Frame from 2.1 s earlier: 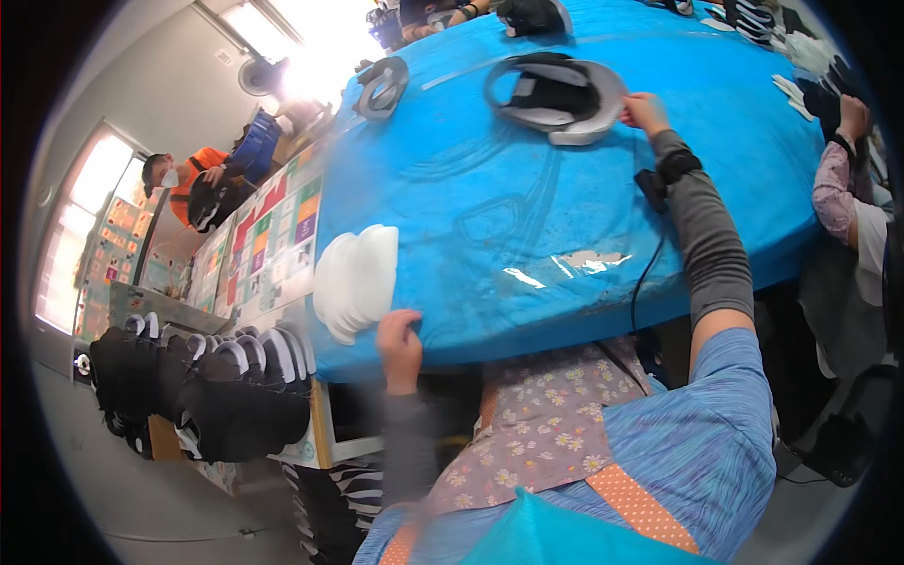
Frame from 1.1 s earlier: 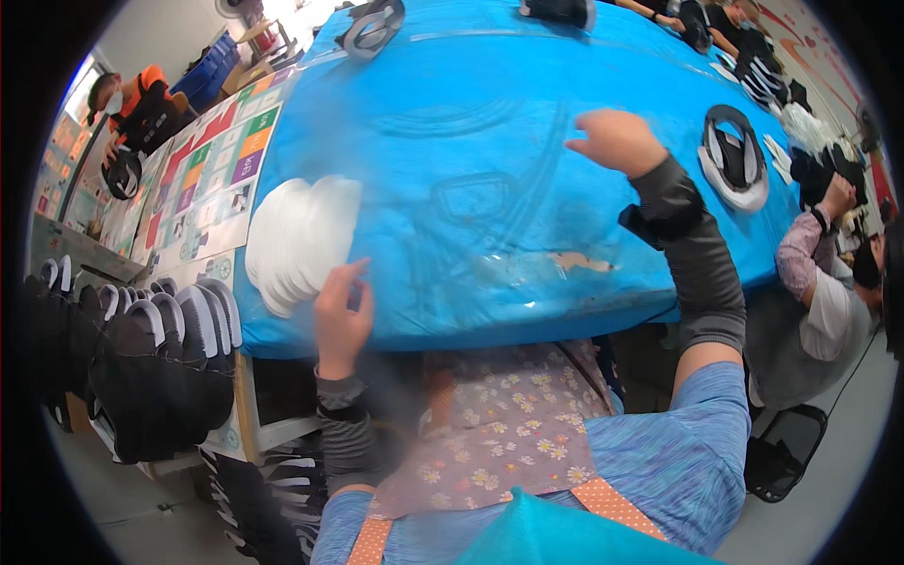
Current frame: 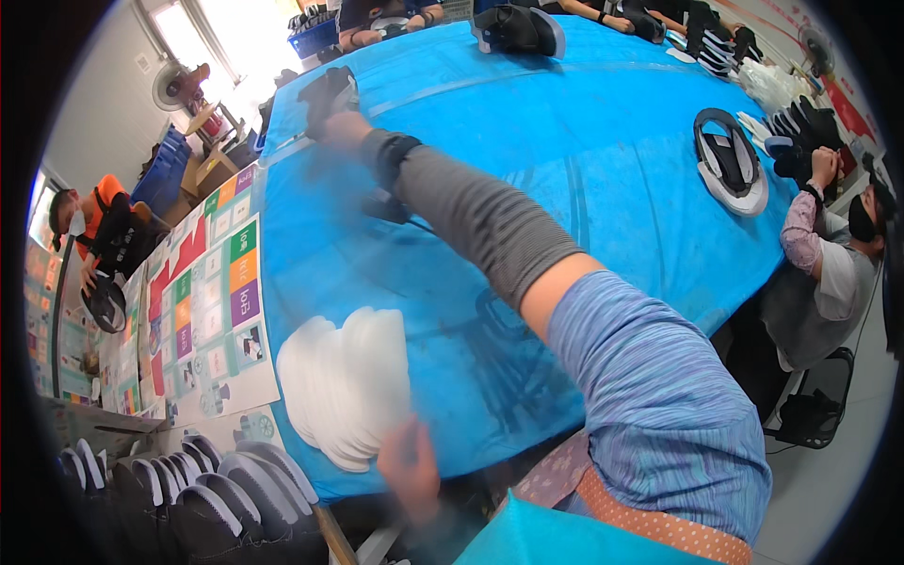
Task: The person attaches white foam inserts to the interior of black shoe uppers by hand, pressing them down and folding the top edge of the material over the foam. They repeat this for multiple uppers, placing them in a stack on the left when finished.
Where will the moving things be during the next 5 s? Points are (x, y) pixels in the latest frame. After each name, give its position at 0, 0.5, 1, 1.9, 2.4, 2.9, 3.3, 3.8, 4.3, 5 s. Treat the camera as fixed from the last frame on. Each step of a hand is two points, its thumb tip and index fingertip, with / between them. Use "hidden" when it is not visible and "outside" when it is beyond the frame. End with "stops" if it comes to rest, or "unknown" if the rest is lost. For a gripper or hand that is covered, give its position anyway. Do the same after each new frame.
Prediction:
black shoe upper with grey trim: (331, 99) (406, 200) (570, 286) (557, 372) (562, 386) (593, 407) (709, 496) stops
white foam insert: (377, 374) (377, 374) (377, 374) (360, 363) (349, 370) (331, 452) (590, 467) (573, 467) (534, 467) (574, 452)
left hand: (418, 433)/(412, 423) (420, 421)/(411, 410) (399, 401)/(392, 393) (371, 381)/(328, 371) (353, 396)/(336, 399) (339, 493)/(305, 494) (535, 486)/(529, 473) (493, 485)/(516, 447) (531, 472)/(482, 478) (599, 472)/(592, 459)
right hand: (321, 146)/(321, 141) (496, 173)/(488, 183) (624, 291)/(626, 281) (628, 338)/(623, 332) (636, 337)/(626, 331) (644, 330)/(642, 324) (627, 413)/(634, 431) (638, 429)/(649, 425) (587, 433)/(568, 405) (588, 459)/(567, 422)

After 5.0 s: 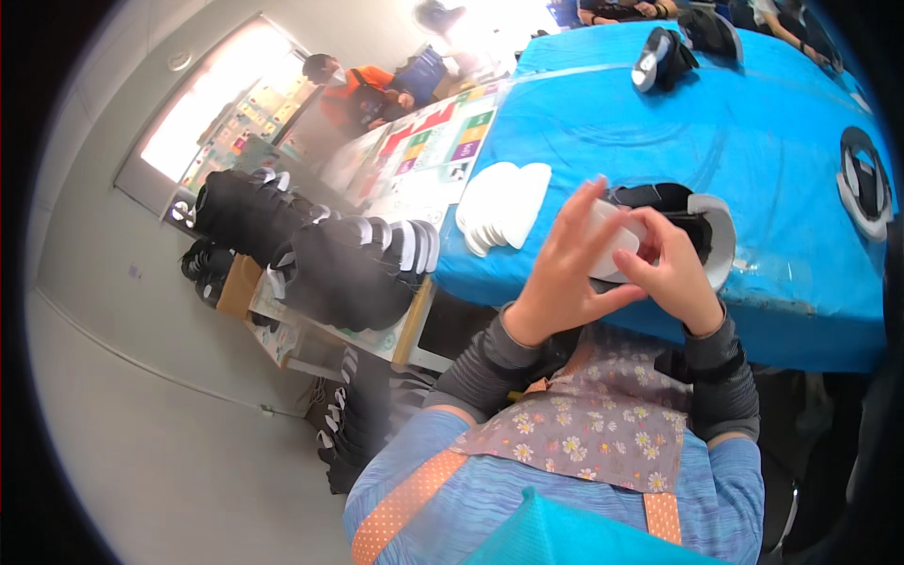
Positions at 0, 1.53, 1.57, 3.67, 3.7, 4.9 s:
black shoe upper with grey trim: (675, 219) (608, 255) (607, 256) (608, 260) (608, 260) (620, 289)
white foam insert: (610, 240) (558, 208) (558, 209) (551, 212) (552, 212) (638, 196)
left hand: (625, 291)/(603, 202) (513, 170)/(558, 173) (513, 170)/(558, 174) unknown
right hand: (616, 248)/(620, 231) (573, 263)/(609, 226) (573, 262)/(610, 226) (563, 264)/(602, 225) (563, 264)/(603, 225) (649, 243)/(692, 192)

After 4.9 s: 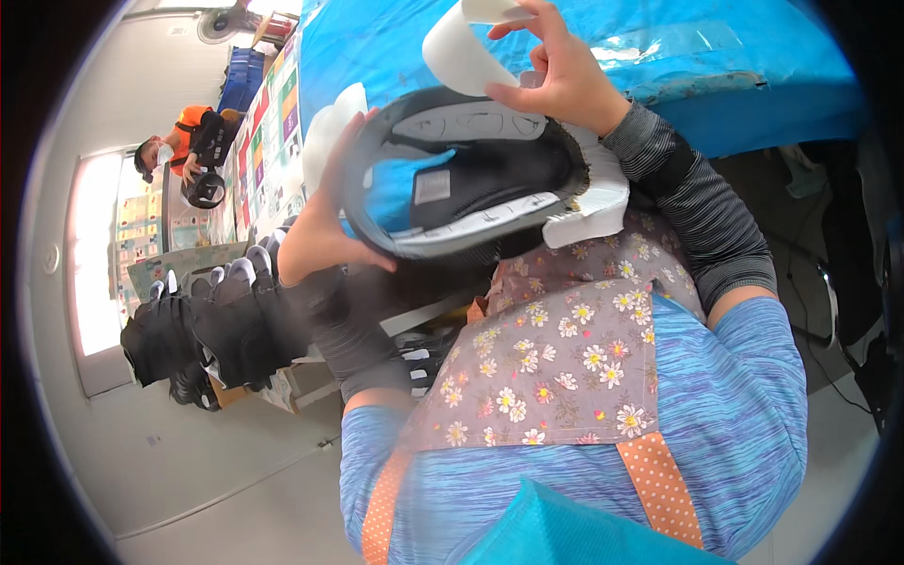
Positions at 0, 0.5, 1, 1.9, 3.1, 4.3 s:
white foam insert: (449, 51) (449, 51) (449, 54) (442, 61) (455, 59) (383, 165)
left hand: (398, 269)/(361, 112) (386, 210)/(350, 111) (379, 187)/(358, 126) (420, 226)/(342, 129) (412, 184)/(383, 152) (363, 230)/(369, 148)
right hand: (490, 95)/(515, 6) (486, 98)/(514, 5) (484, 99)/(513, 4) (490, 112)/(511, 2) (502, 111)/(516, 6) (447, 209)/(456, 130)

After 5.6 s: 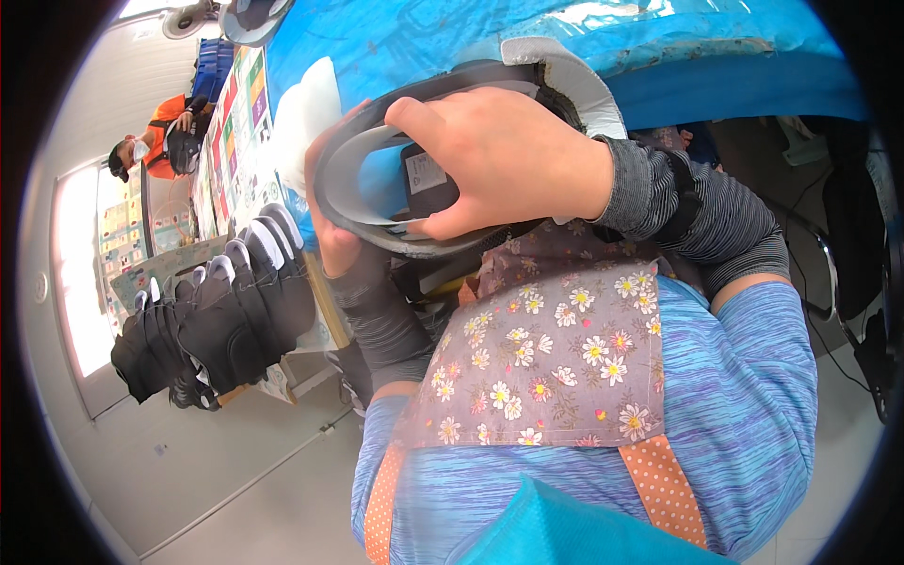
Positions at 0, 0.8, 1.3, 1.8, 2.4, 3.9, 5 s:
black shoe upper with grey trim: (449, 172) (442, 165) (454, 156) (463, 155) (464, 138) (464, 124) (494, 108)
white foam insert: (339, 177) (334, 181) (337, 189) (349, 192) (353, 193) hidden hidden
left hand: (342, 233)/(345, 117) (331, 239)/(342, 122) (353, 183)/(333, 151) (342, 166)/(325, 174) (341, 160)/(332, 156) (315, 138)/(338, 89) (381, 31)/(362, 28)
right hand: (422, 215)/(417, 135) (421, 215)/(396, 133) (412, 219)/(398, 145) (414, 224)/(392, 141) (418, 235)/(404, 210) (446, 211)/(435, 199) (443, 23)/outside

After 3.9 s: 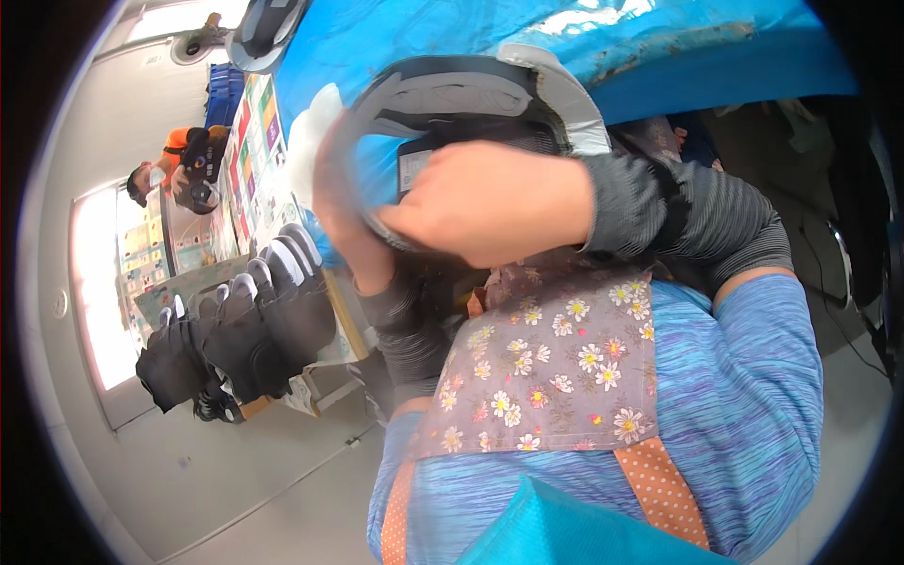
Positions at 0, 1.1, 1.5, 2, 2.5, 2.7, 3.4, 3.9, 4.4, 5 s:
black shoe upper with grey trim: (459, 141) (487, 124) (458, 119) (410, 85) (435, 96) (442, 93) (451, 105) (460, 106) (483, 102) (498, 105)
left hand: (324, 161)/(344, 114) (377, 60)/(359, 58) (374, 92)/(362, 79) (391, 149)/(398, 138) (443, 132)/(447, 118) (438, 135)/(442, 121) (416, 137)/(404, 135) (405, 135)/(389, 139) (405, 113)/(390, 108) (395, 104)/(384, 98)
right hand: (447, 223)/(436, 212) (434, 47)/outside (489, 45)/(457, 17) (500, 122)/(455, 93) (494, 117)/(457, 95) (501, 116)/(467, 95) (495, 88)/(488, 78) (491, 74)/(487, 67) (501, 37)/(501, 31) (508, 28)/(518, 15)

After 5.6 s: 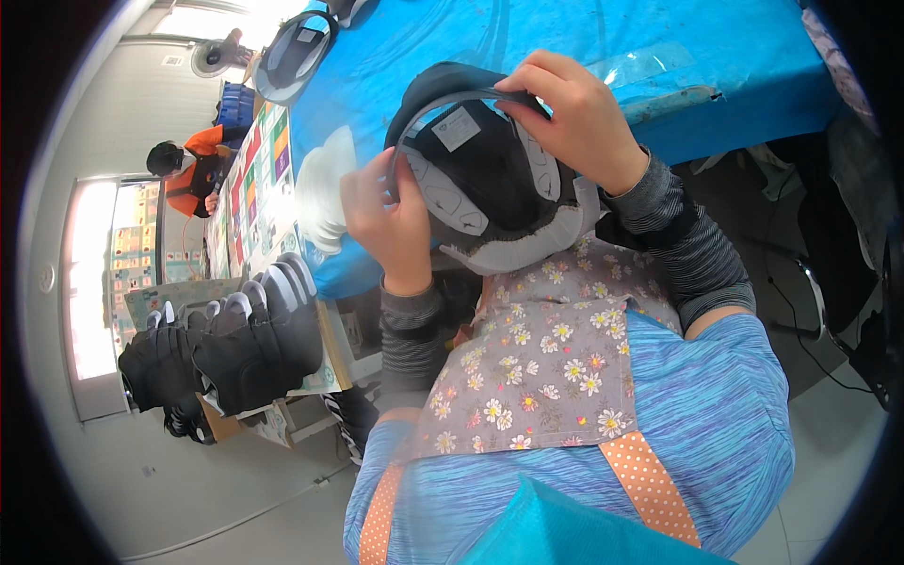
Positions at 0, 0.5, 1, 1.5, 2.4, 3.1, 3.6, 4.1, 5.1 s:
black shoe upper with grey trim: (492, 167) (498, 163) (513, 171) (500, 171) (428, 127) (392, 186) (212, 258) (182, 366) (231, 370)
left hand: (404, 157)/(391, 154) (391, 106)/(384, 105) (404, 100)/(393, 97) (427, 124)/(389, 103) (400, 150)/(417, 157) (330, 210)/(314, 180) (236, 375)/(221, 424) (240, 370)/(228, 384) (182, 407)/(184, 383)
right hand: (508, 103)/(515, 92) (502, 60)/(506, 53) (507, 60)/(517, 55) (495, 88)/(504, 63) (448, 171)/(455, 122) (440, 141)/(425, 89) (184, 198)/(171, 181) (158, 366)/(154, 339) (219, 374)/(181, 367)

